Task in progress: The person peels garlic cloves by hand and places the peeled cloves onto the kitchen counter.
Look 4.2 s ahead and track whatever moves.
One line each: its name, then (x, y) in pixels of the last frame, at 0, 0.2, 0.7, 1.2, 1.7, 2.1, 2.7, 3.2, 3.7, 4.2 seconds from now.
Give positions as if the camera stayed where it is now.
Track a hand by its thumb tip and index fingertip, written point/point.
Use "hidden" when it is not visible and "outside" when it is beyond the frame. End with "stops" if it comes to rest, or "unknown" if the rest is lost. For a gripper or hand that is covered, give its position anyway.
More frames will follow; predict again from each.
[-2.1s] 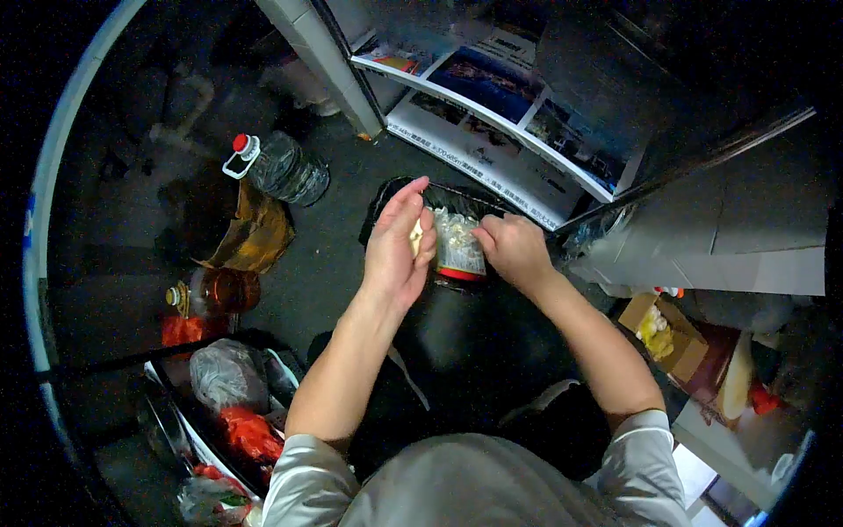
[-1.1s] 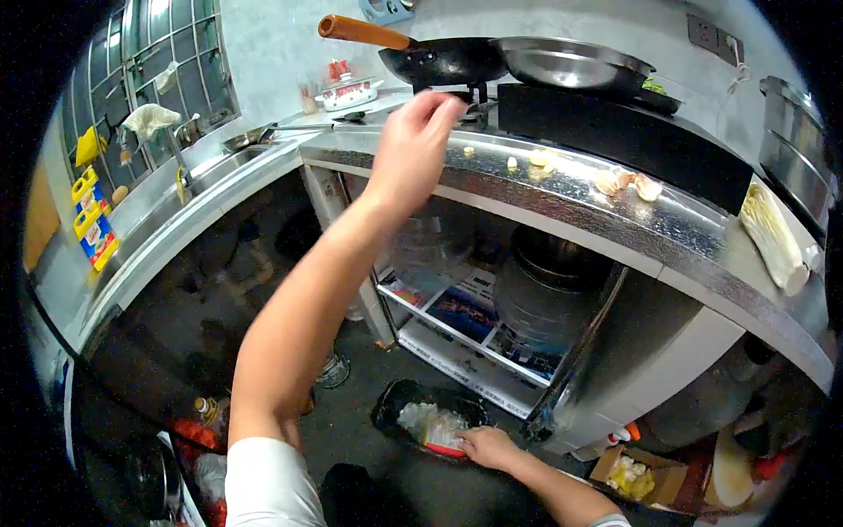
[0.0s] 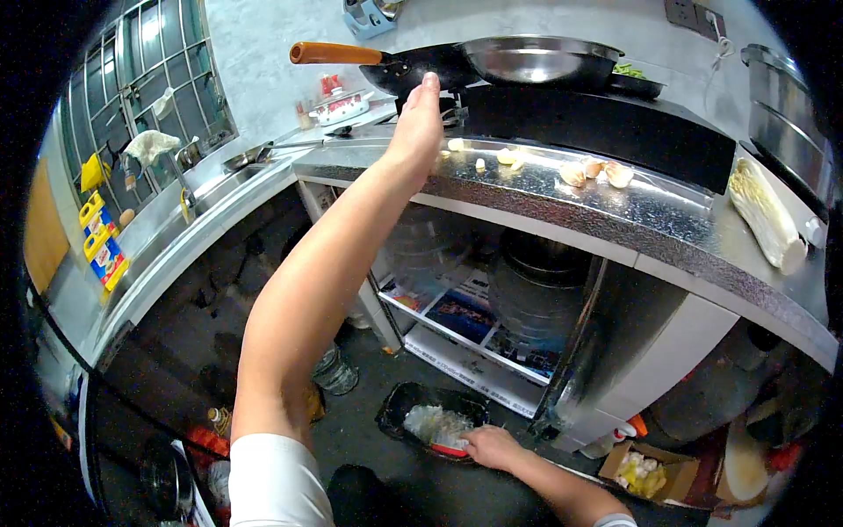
garlic clove: (619, 174) (619, 174) (619, 174) (629, 174) (486, 341) (453, 403) (428, 403) (437, 407) (441, 405) (450, 409)
left hand: (428, 75)/(433, 87) (434, 69)/(436, 92) (560, 157)/(554, 131) (633, 180)/(614, 161) (479, 346)/(488, 337) (447, 404)/(458, 408) (423, 396)/(437, 404) (430, 402)/(439, 404) (434, 401)/(443, 393) (442, 411)/(442, 416)
right hand: (467, 448)/(462, 437) (466, 448)/(462, 437) (464, 441)/(457, 433) (464, 449)/(457, 437) (485, 398)/(479, 386) (450, 413)/(455, 398) (455, 401)/(453, 404) (439, 410)/(444, 414) (437, 410)/(440, 405) (447, 412)/(455, 412)

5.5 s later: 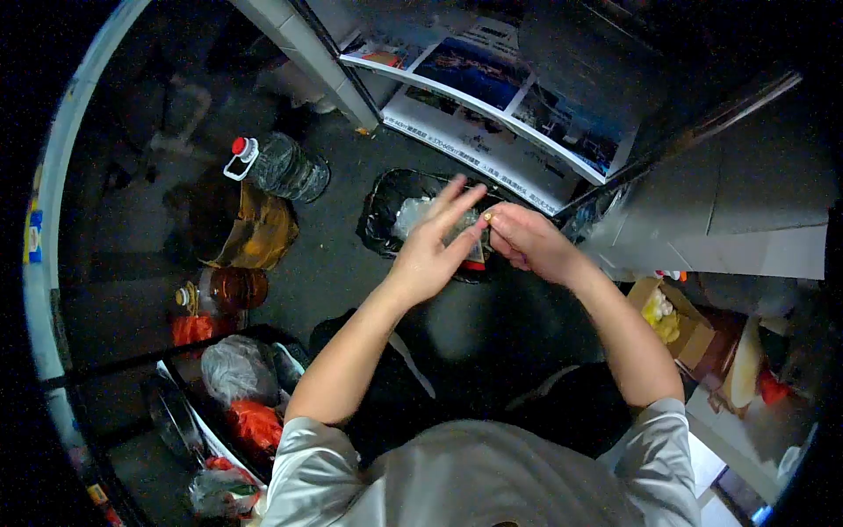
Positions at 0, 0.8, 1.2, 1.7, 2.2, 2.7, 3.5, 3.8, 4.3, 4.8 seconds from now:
garlic clove: (487, 217) (467, 219) (471, 224) (429, 202) (437, 203) (457, 218) (430, 200) (435, 203) (448, 207) (450, 212)
garlic clove: hidden (501, 222) (501, 226) (498, 221) (481, 208) (478, 218) (505, 206) (496, 209) (479, 213) (487, 215)
left hand: (474, 227)/(479, 187) (467, 226)/(469, 206) (462, 231)/(470, 211) (434, 205)/(440, 188) (445, 208)/(448, 187) (454, 224)/(456, 206) (441, 209)/(446, 189) (440, 206)/(441, 186) (448, 209)/(453, 201) (442, 205)/(452, 202)
right hand: (494, 217)/(481, 233) (478, 216)/(477, 218) (480, 220)/(481, 222) (486, 216)/(489, 217) (460, 201)/(461, 198) (463, 217)/(464, 220) (489, 203)/(488, 204) (476, 218)/(481, 221) (463, 211)/(460, 200) (465, 214)/(465, 212)

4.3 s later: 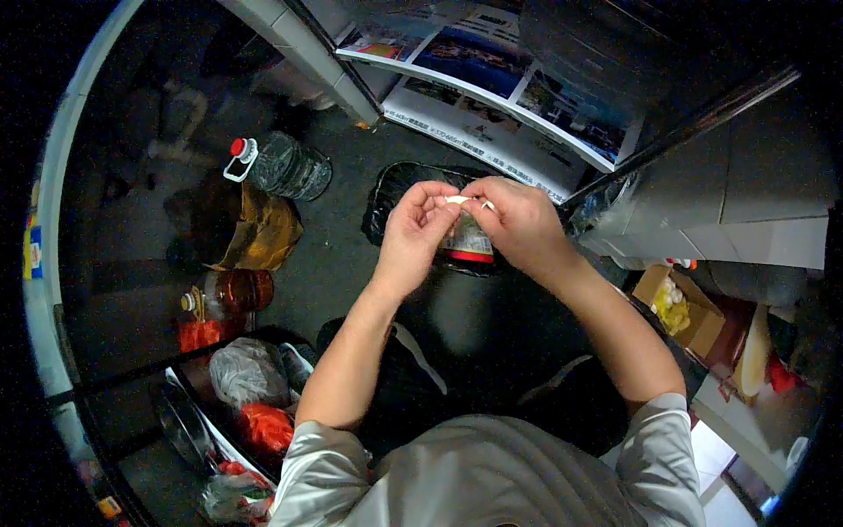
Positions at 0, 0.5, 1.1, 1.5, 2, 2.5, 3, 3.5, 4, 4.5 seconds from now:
garlic clove: (456, 200) (458, 206) (456, 205) (460, 208) (464, 213) (466, 215) (463, 210) (453, 201) (445, 200) (430, 222)
garlic clove: (489, 206) (497, 207) (500, 207) (491, 213) (499, 199) (507, 203) (499, 207) (497, 212) (495, 216) (500, 208)
left hand: (456, 202)/(460, 193) (449, 198)/(459, 195) (446, 197)/(458, 192) (455, 203)/(462, 189) (461, 213)/(465, 206) (462, 223)/(461, 202) (465, 214)/(471, 198) (452, 208)/(459, 180) (448, 203)/(459, 186) (456, 206)/(465, 196)
right hand: (471, 204)/(467, 192) (474, 206)/(473, 204) (475, 204)/(469, 205) (474, 204)/(478, 201) (491, 189)/(493, 187) (476, 204)/(476, 202) (470, 203)/(466, 217) (501, 179)/(491, 187) (488, 211)/(481, 199) (475, 212)/(472, 187)

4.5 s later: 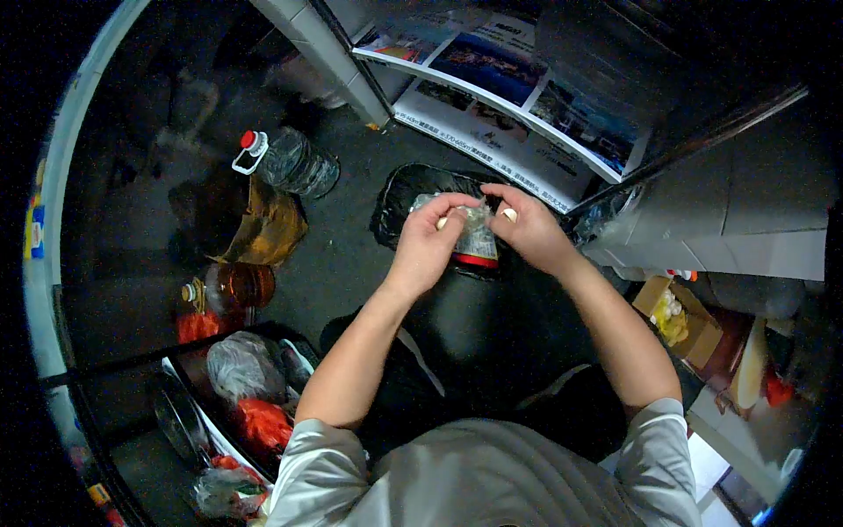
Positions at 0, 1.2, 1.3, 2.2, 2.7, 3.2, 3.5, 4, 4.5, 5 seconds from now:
garlic clove: (510, 213) (483, 204) (481, 207) (483, 236) (483, 228) (465, 205) (479, 211) (475, 213) (476, 215) (457, 203)
left hand: (469, 208)/(478, 199) (480, 208)/(485, 220) (478, 208)/(485, 220) (488, 243)/(481, 229) (492, 228)/(480, 224) (473, 210)/(477, 194) (481, 217)/(485, 194) (475, 218)/(473, 203) (474, 220)/(475, 207) (468, 209)/(474, 193)
right hand: (485, 216)/(484, 191) (485, 211)/(478, 196) (488, 210)/(479, 194) (484, 220)/(492, 232) (493, 204)/(491, 224) (489, 213)/(490, 211) (485, 211)/(485, 210) (486, 214)/(488, 217) (487, 211)/(491, 217) (515, 189)/(511, 189)

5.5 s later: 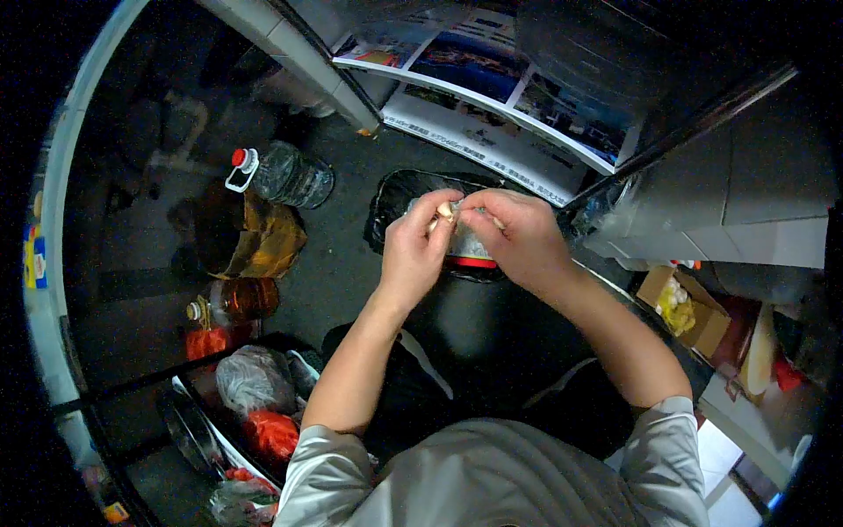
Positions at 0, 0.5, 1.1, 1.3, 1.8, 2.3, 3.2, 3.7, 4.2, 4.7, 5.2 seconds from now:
garlic clove: (445, 209) (457, 222) (428, 205) (442, 212) (456, 214) (454, 222) (459, 217) (448, 216) (449, 213) stops
left hand: (452, 213)/(455, 195) (454, 220)/(460, 203) (441, 206)/(451, 185) (452, 214)/(462, 195) (455, 222)/(455, 200) (445, 207)/(457, 218) (458, 215)/(463, 225) (448, 212)/(461, 215) (447, 210)/(459, 209) (452, 210)/(467, 209) (457, 211)/(469, 203)
right hand: (472, 212)/(471, 211) (470, 219)/(480, 223) (491, 214)/(495, 214) (483, 205)/(484, 198) (463, 224)/(469, 215) (470, 233)/(470, 224) (474, 220)/(485, 223) (499, 202)/(506, 204) (468, 222)/(470, 219) (469, 220)/(474, 221) (469, 224)/(478, 221)

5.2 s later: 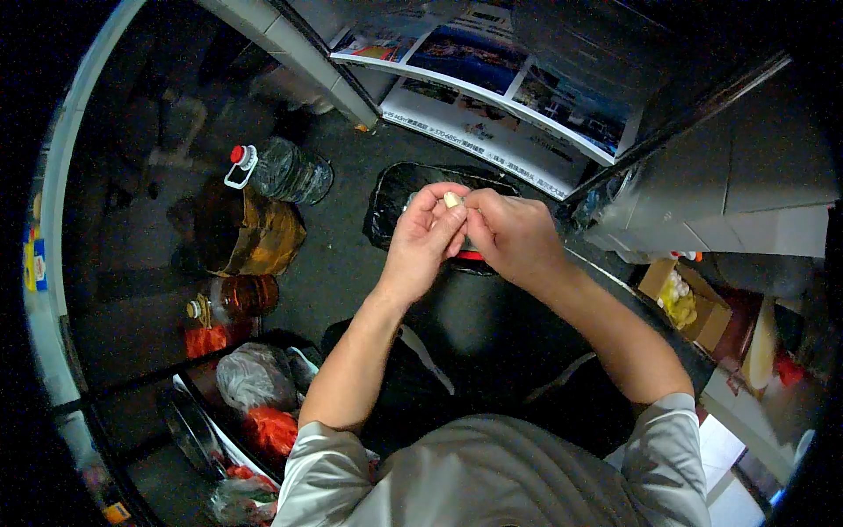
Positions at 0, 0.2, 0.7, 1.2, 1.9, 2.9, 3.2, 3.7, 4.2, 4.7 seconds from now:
left hand: (456, 202)/(468, 194) (459, 204)/(470, 193) (453, 202)/(455, 182) (452, 199)/(457, 194) (450, 200)/(456, 199) (458, 205)/(466, 196) (452, 203)/(450, 179) (458, 206)/(448, 173) (462, 209)/(448, 175) (454, 203)/(456, 183)
right hand: (469, 214)/(478, 211) (477, 202)/(488, 203) (498, 189)/(505, 192) (487, 203)/(490, 202) (467, 212)/(470, 204) (475, 204)/(483, 207) (491, 193)/(496, 194) (478, 195)/(475, 191) (473, 194)/(472, 187) (466, 201)/(467, 191)

